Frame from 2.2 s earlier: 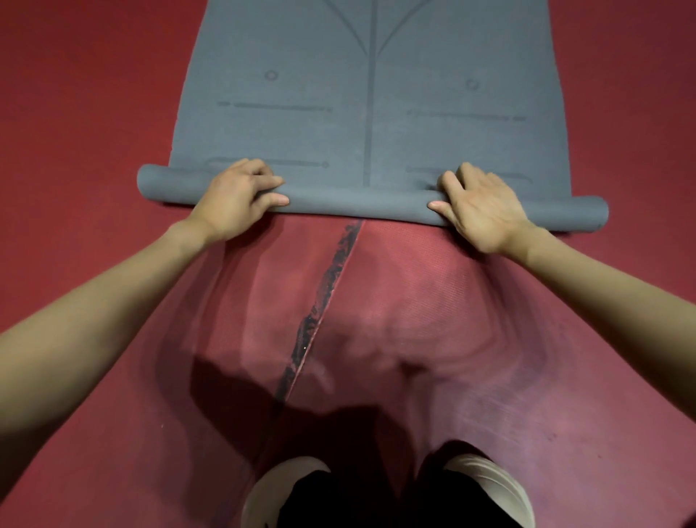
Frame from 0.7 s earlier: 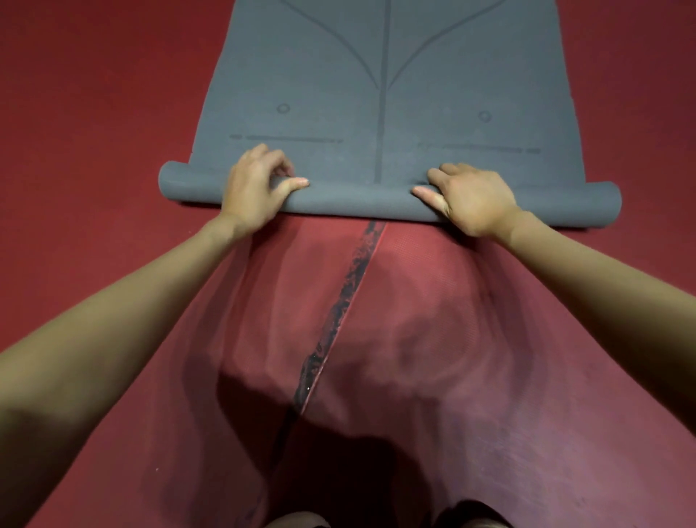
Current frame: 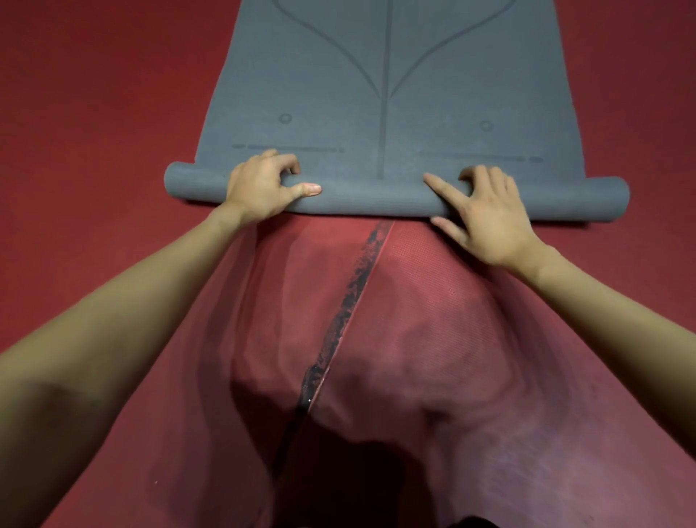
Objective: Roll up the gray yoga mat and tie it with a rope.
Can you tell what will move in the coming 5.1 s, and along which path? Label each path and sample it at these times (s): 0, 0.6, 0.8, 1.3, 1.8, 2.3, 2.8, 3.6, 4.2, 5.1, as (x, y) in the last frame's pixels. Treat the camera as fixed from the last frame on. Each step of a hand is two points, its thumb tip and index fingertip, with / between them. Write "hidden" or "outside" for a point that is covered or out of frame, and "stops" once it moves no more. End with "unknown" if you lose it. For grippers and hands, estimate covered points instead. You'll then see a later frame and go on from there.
gray yoga mat: (391, 114) (391, 95) (390, 91) (394, 170) (397, 189) (395, 180) (395, 168) (399, 151) (402, 131) (393, 129)
left hand: (317, 185)/(296, 175) (319, 205)/(295, 178) (314, 200)/(289, 177) (318, 304)/(288, 280) (318, 323)/(306, 299) (322, 307)/(310, 283) (319, 282)/(317, 251) (331, 264)/(325, 232) (334, 252)/(318, 220) (350, 239)/(318, 196)
right hand: (434, 214)/(436, 177) (423, 203)/(435, 171) (425, 200)/(438, 168) (449, 311)/(454, 273) (440, 359)/(466, 306) (435, 317)/(454, 283) (428, 314)/(462, 271) (441, 286)/(457, 240) (443, 254)/(442, 213) (437, 243)/(437, 196)

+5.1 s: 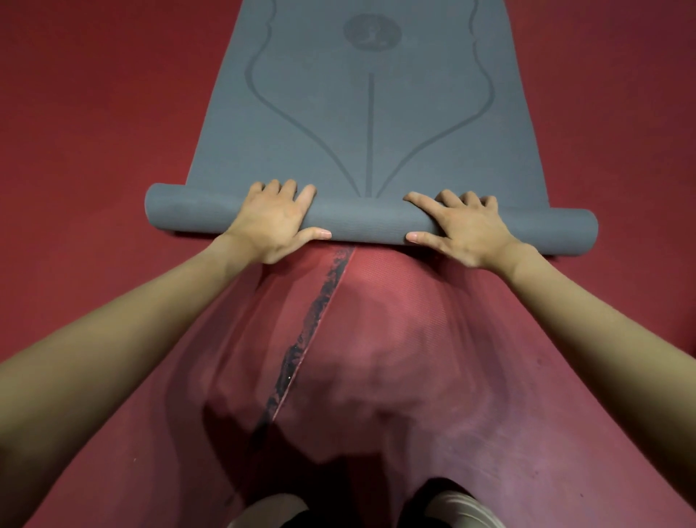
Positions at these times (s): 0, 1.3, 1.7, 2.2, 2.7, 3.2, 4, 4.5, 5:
gray yoga mat: (370, 133) (378, 176) (381, 169) (381, 150) (378, 141) (369, 166) (364, 200) (368, 190) (374, 180)
left hand: (330, 229)/(301, 192) (334, 298)/(311, 262) (339, 264)/(319, 241) (334, 263)/(312, 223) (332, 260)/(314, 199) (322, 265)/(303, 212) (316, 305)/(300, 268) (321, 293)/(303, 248) (322, 262)/(313, 223)
right hand: (407, 235)/(408, 195) (416, 281)/(407, 249) (416, 281)/(420, 242) (413, 245)/(418, 217) (407, 251)/(420, 198) (405, 279)/(411, 223) (398, 323)/(402, 264) (390, 274)/(396, 248) (389, 274)/(404, 231)

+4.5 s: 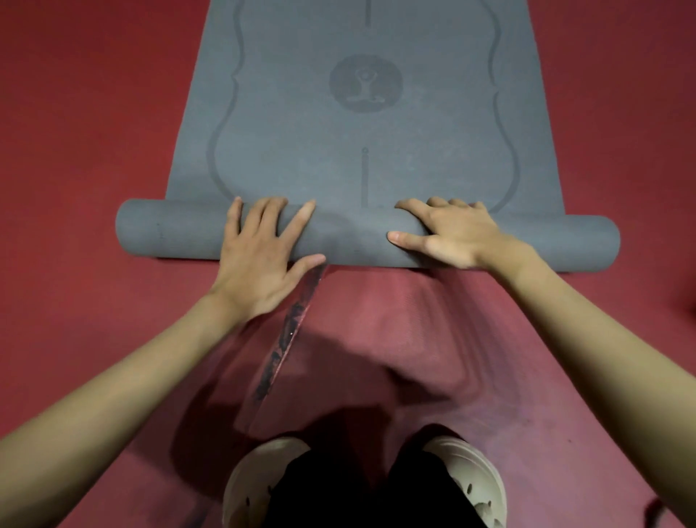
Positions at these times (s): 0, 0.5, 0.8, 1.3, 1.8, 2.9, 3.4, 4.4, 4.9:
gray yoga mat: (368, 144) (373, 133) (369, 123) (369, 114) (371, 150) (376, 148) (377, 133) (380, 86) (380, 138)
left hand: (320, 251)/(302, 206) (320, 219)/(311, 181) (320, 207)/(316, 163) (327, 206)/(310, 142) (333, 250)/(313, 193) (343, 244)/(326, 191) (340, 209)/(328, 157) (338, 193)/(328, 122) (337, 275)/(322, 204)
right hand: (389, 232)/(396, 207) (388, 231)/(404, 189) (393, 210)/(410, 161) (391, 210)/(414, 145) (408, 258)/(427, 199) (414, 227)/(419, 191) (421, 206)/(427, 168) (411, 205)/(417, 130) (418, 284)/(419, 209)

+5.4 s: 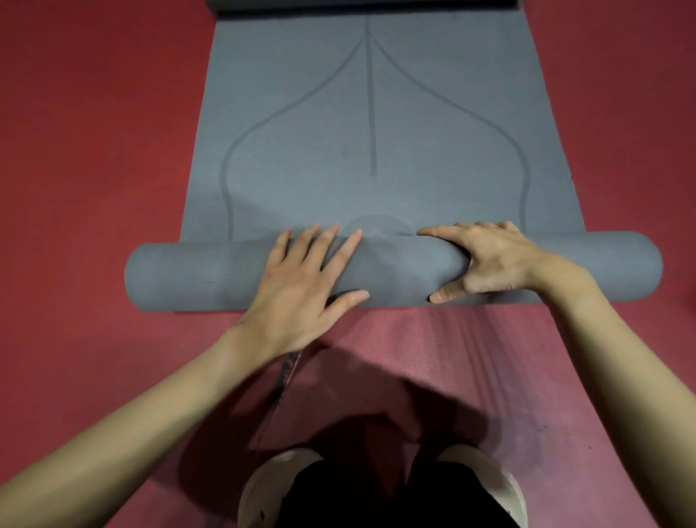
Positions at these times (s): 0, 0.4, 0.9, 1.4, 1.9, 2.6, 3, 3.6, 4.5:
gray yoga mat: (383, 169) (380, 150) (379, 125) (380, 107) (379, 87) (384, 141) (385, 148) (386, 130) (383, 111)
left hand: (363, 288)/(348, 235) (355, 228)/(350, 189) (346, 199)/(342, 162) (342, 193)/(335, 150) (340, 213)/(338, 130) (332, 283)/(336, 202) (356, 285)/(347, 216) (351, 238)/(343, 188) (345, 182)/(340, 138)
right hand: (427, 299)/(414, 233) (424, 243)/(427, 211) (421, 216)/(426, 179) (424, 178)/(426, 147) (417, 214)/(427, 128) (428, 288)/(427, 205) (426, 290)/(419, 213) (428, 198)/(427, 189) (414, 190)/(426, 140)

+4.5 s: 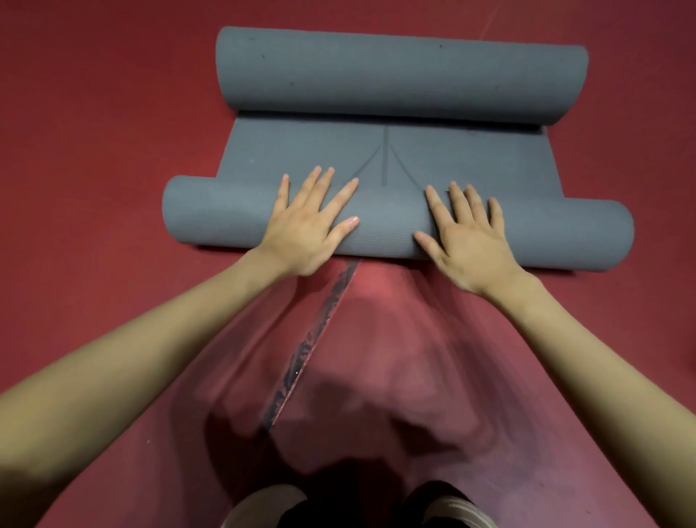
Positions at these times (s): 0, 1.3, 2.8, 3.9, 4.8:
gray yoga mat: (394, 158) (396, 235) (400, 207) (408, 249) (406, 215)
left hand: (354, 219)/(352, 179) (353, 349)/(331, 270) (361, 236)/(344, 194) (355, 309)/(352, 234) (363, 211)/(361, 173)
right hand: (419, 232)/(433, 187) (425, 358)/(429, 272) (410, 288)/(418, 199) (420, 345)/(410, 248) (413, 205)/(426, 177)

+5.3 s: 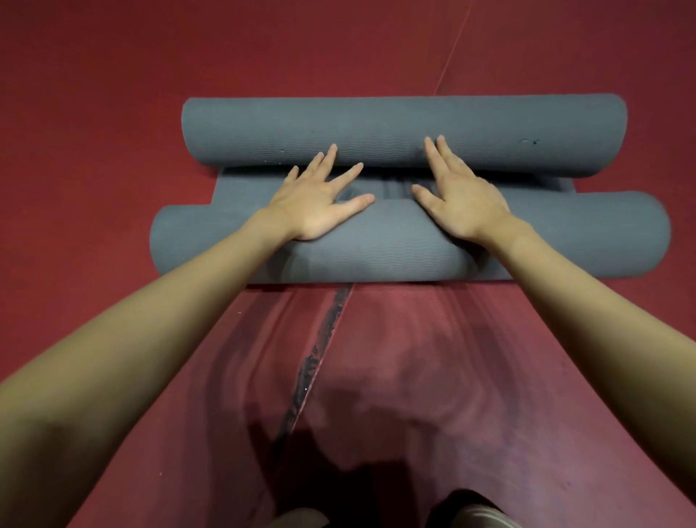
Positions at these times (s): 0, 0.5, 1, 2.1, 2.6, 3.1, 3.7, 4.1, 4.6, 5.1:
gray yoga mat: (405, 201) (403, 209) (421, 290) (421, 251) (424, 243) (437, 294) (441, 282) (440, 264) (438, 246) (439, 240)
left hand: (367, 199)/(359, 164) (367, 209)/(357, 170) (382, 296)/(373, 238) (386, 237)/(377, 195) (387, 218)/(369, 171) (392, 274)/(382, 225) (398, 261)/(383, 210) (397, 246)/(387, 198) (403, 215)/(394, 174) (405, 203)/(394, 166)
right hand: (415, 184)/(428, 138) (414, 299)/(406, 205) (436, 394)/(418, 289) (431, 250)/(462, 189) (432, 338)/(444, 230) (457, 389)/(454, 308) (464, 306)/(472, 261) (471, 242)/(490, 216) (473, 206)/(483, 184) (456, 316)/(461, 212)

